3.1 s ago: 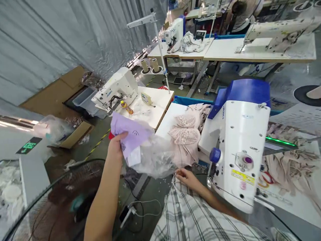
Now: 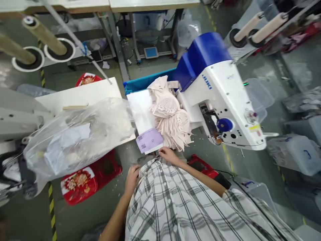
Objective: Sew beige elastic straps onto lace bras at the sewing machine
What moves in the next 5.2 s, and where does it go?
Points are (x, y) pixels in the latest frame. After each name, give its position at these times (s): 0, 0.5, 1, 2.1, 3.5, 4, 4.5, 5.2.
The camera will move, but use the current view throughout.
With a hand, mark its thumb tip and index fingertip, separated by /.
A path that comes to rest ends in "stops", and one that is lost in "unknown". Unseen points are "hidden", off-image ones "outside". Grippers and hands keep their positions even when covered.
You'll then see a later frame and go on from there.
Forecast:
black smartphone: hidden (141, 147) (173, 141) (167, 145) (143, 169) (144, 168) (145, 168) (145, 162)
right hand: (159, 153)/(159, 154) (146, 156)/(147, 140) (177, 140)/(176, 133) (179, 146)/(172, 138) (147, 160)/(141, 158) (147, 158)/(142, 156) (147, 157)/(143, 156) (152, 151)/(142, 150)

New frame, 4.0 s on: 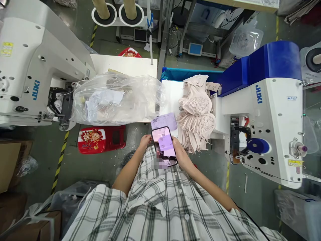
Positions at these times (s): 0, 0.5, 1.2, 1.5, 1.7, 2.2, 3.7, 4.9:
black smartphone: (165, 147) (165, 147) (167, 142) (168, 141) (168, 140) (169, 140) (173, 136) (177, 131)
right hand: (173, 138)/(164, 136) (174, 137)/(164, 137) (180, 134)/(167, 131) (179, 134)/(167, 131) (180, 133)/(168, 130) (181, 133)/(169, 129) (185, 130)/(173, 128) (178, 136)/(175, 123)

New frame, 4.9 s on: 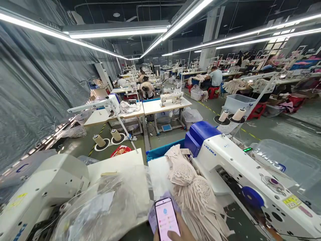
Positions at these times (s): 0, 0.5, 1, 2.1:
black smartphone: (168, 221) (169, 228) (171, 236) (172, 228)

